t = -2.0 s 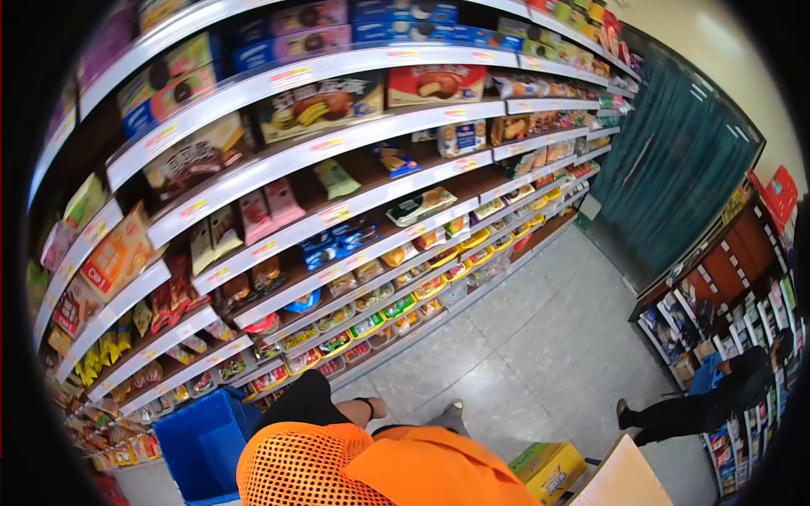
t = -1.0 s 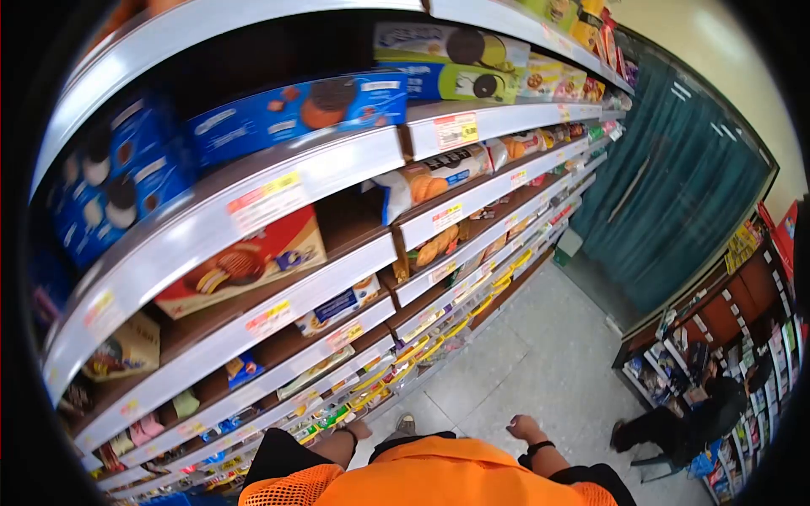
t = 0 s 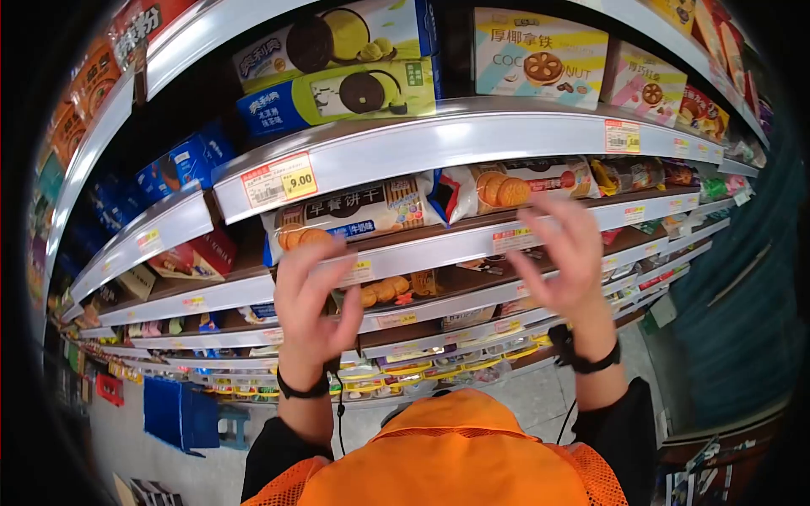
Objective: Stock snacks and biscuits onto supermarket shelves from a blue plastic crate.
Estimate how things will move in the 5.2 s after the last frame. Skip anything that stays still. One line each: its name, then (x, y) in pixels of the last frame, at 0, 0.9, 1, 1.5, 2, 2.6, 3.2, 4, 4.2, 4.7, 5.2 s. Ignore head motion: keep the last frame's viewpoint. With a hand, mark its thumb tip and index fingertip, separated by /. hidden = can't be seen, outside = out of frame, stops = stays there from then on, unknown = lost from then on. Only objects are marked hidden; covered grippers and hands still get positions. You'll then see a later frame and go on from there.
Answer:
white biscuit pack with blue ends: (354, 215) (346, 215) (353, 220) (275, 378) (198, 466) (182, 461) (146, 426) (217, 400) (222, 402) (208, 402) (210, 399)
white biscuit pack with red ends: (519, 185) (513, 187) (506, 190) (430, 357) (205, 449) (157, 427) (133, 403) (154, 397) (156, 398) (149, 394) (134, 395)
left hand: (353, 278)/(351, 250) (347, 241)/(329, 197) (349, 252)/(327, 209) (235, 362)/(199, 379) (201, 463)/(182, 453) (166, 460)/(162, 457) (133, 415)/(128, 415) (195, 401)/(194, 398) (199, 402)/(199, 400) (185, 405)/(188, 403) (135, 397)/(136, 388)
right hand: (522, 239)/(533, 198) (530, 211)/(536, 160) (529, 214)/(534, 168) (452, 344)/(463, 362) (216, 449)/(195, 429) (164, 431)/(150, 412) (137, 402)/(129, 390) (156, 403)/(153, 389) (158, 403)/(155, 388) (151, 398)/(149, 384) (135, 394)/(132, 383)

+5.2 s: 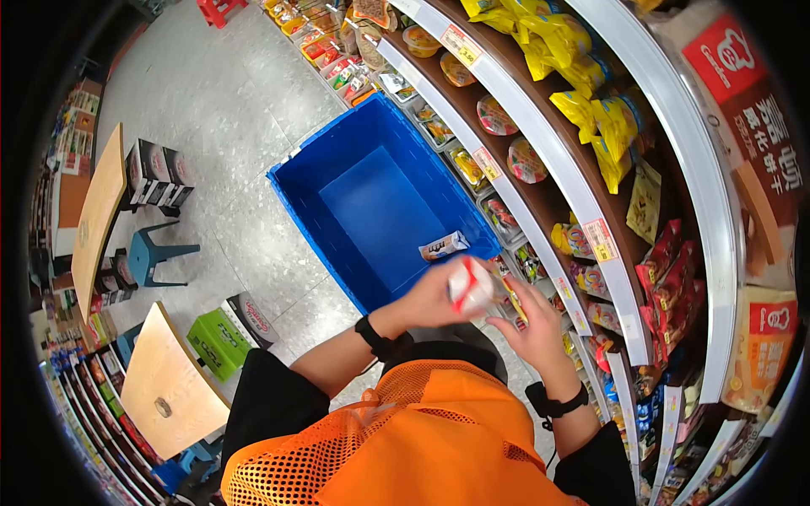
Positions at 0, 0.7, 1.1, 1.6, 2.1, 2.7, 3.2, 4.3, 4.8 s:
white biscuit pack with red ends: (472, 288) (438, 252) (440, 252) hidden hidden hidden hidden hidden hidden
left hand: (475, 301)/(477, 259) (437, 253)/(431, 244) (433, 259)/(427, 247) (510, 324)/(513, 312) (541, 476)/(548, 470) (552, 499)/(555, 497) outside (617, 491)/(622, 485) outside
right hand: (496, 312)/(511, 279) (538, 380)/(543, 375) (541, 385)/(546, 379) (567, 423)/(571, 420) (525, 505)/(527, 505) outside outside outside outside

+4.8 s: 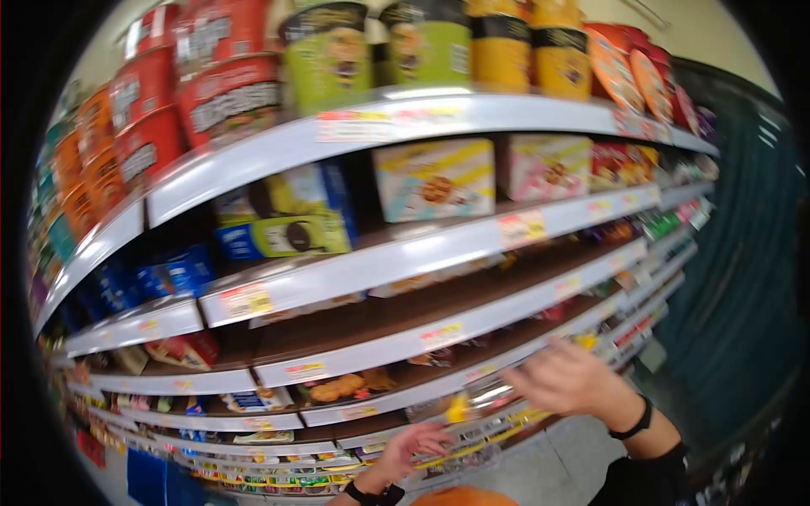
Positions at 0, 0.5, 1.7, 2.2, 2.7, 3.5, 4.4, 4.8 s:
brown biscuit roll with yellow ends: (513, 383) (483, 447) (443, 458) (329, 485) outside hidden outside outside
purple biscuit roll: (614, 233) (614, 233) (618, 282) outside outside (122, 466) (131, 460) (130, 462)
left hand: (427, 465)/(443, 424) (461, 464)/(472, 437) (424, 477)/(427, 452) (317, 500)/(308, 483) unknown
right hand: (531, 388)/(511, 368) (571, 363)/(564, 342) (627, 299)/(621, 283) outside outside (126, 473)/(120, 462) (134, 467)/(130, 455) (132, 467)/(129, 457)

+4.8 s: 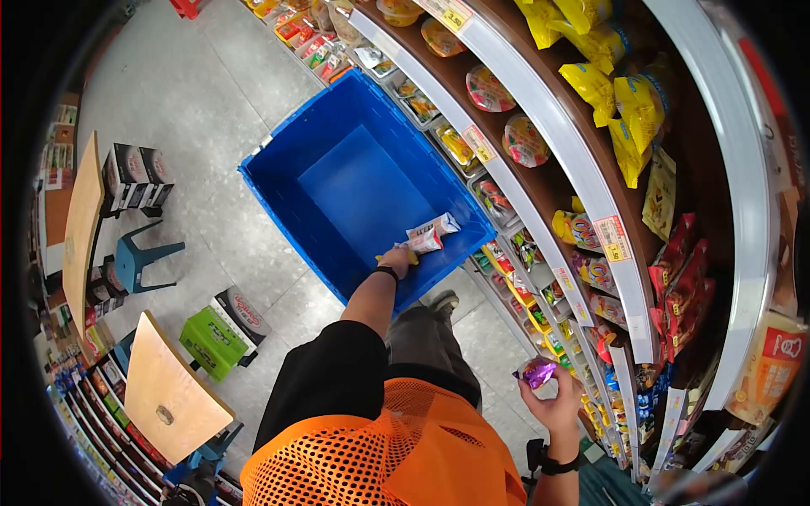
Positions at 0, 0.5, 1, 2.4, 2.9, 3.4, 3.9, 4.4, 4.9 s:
purple biscuit roll: (538, 374) (465, 308) (403, 261) (394, 264) stops
blue chocolate biscuit pack: (675, 451) (675, 451) (675, 451) (675, 451) (675, 451) (675, 451) (675, 451) (680, 443) (620, 475)
left hand: (402, 259)/(405, 248) (455, 330)/(467, 298) (399, 268)/(401, 252) (405, 255)/(407, 244) (401, 259)/(394, 253) (537, 381)/(545, 372) (580, 459)/(589, 451) (558, 464)/(567, 454) (566, 472)/(584, 456)
right hand: (524, 379)/(544, 358) (454, 328)/(475, 296) (500, 339)/(514, 322) (521, 407)/(529, 401) (537, 400)/(546, 392) (584, 415)/(590, 409) (678, 461)/(684, 467) (679, 442)/(683, 446) (613, 497)/(630, 486)

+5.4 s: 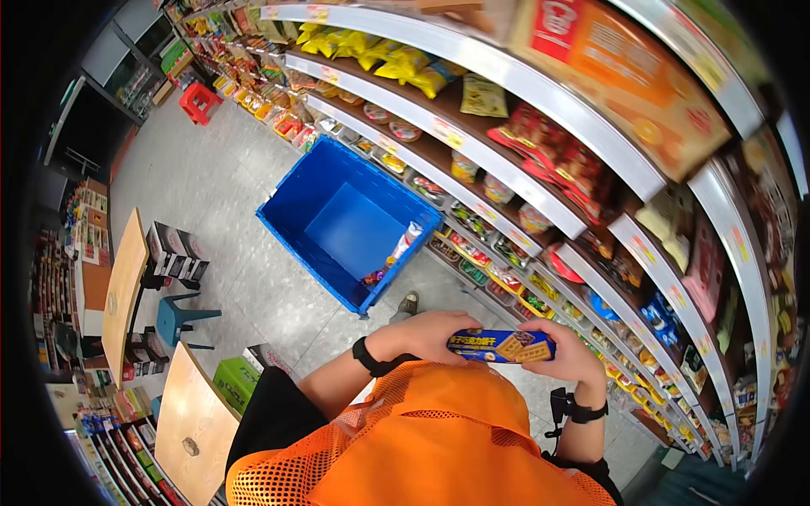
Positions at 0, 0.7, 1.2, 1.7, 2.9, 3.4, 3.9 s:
blue chocolate biscuit pack: (501, 345) (380, 221) (400, 224) stops
light green wafer pack: (726, 319) hidden hidden hidden (693, 399) (493, 307) (371, 239)
left hand: (461, 364)/(480, 327) (383, 216)/(381, 234) (404, 218)/(402, 227) (430, 248)/(425, 249) (553, 373)/(555, 361) (473, 320)/(488, 286) (365, 243)/(367, 227)
right hand: (524, 366)/(523, 326) (445, 298)/(454, 279) (468, 308)/(474, 292) (577, 302)/(583, 295) (678, 441)/(708, 424) (494, 318)/(502, 287) (412, 267)/(414, 236)

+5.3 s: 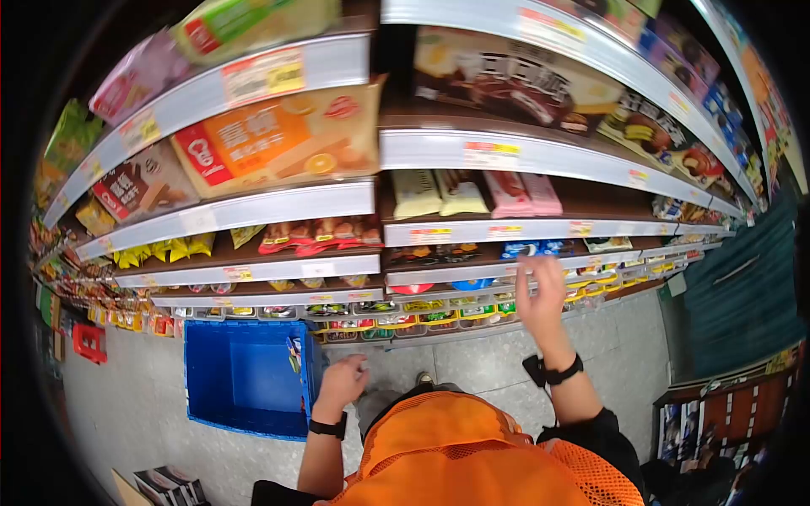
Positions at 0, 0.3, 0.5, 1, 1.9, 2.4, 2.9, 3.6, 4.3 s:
pale pink wafer pack: (540, 195) (537, 188) (548, 189) (577, 216) (273, 376) (306, 385) (295, 382) stops
pink wafer pack with red picture: (508, 194) (508, 194) (508, 194) (508, 194) hidden hidden hidden (503, 192) (534, 317)
left hand: (371, 368)/(369, 356) (435, 372)/(435, 353) (431, 379)/(430, 362) (445, 368)/(446, 345) (268, 391)/(270, 395) (299, 375)/(305, 380) (280, 369)/(278, 374) (439, 354)/(438, 340) (464, 371)/(464, 338)
right hand: (522, 255)/(525, 243) (524, 202)/(537, 180) (539, 192)/(551, 176) (609, 259)/(615, 232) (306, 363)/(296, 344) (340, 366)/(336, 350) (366, 338)/(359, 326) (493, 197)/(511, 183) (573, 343)/(586, 266)

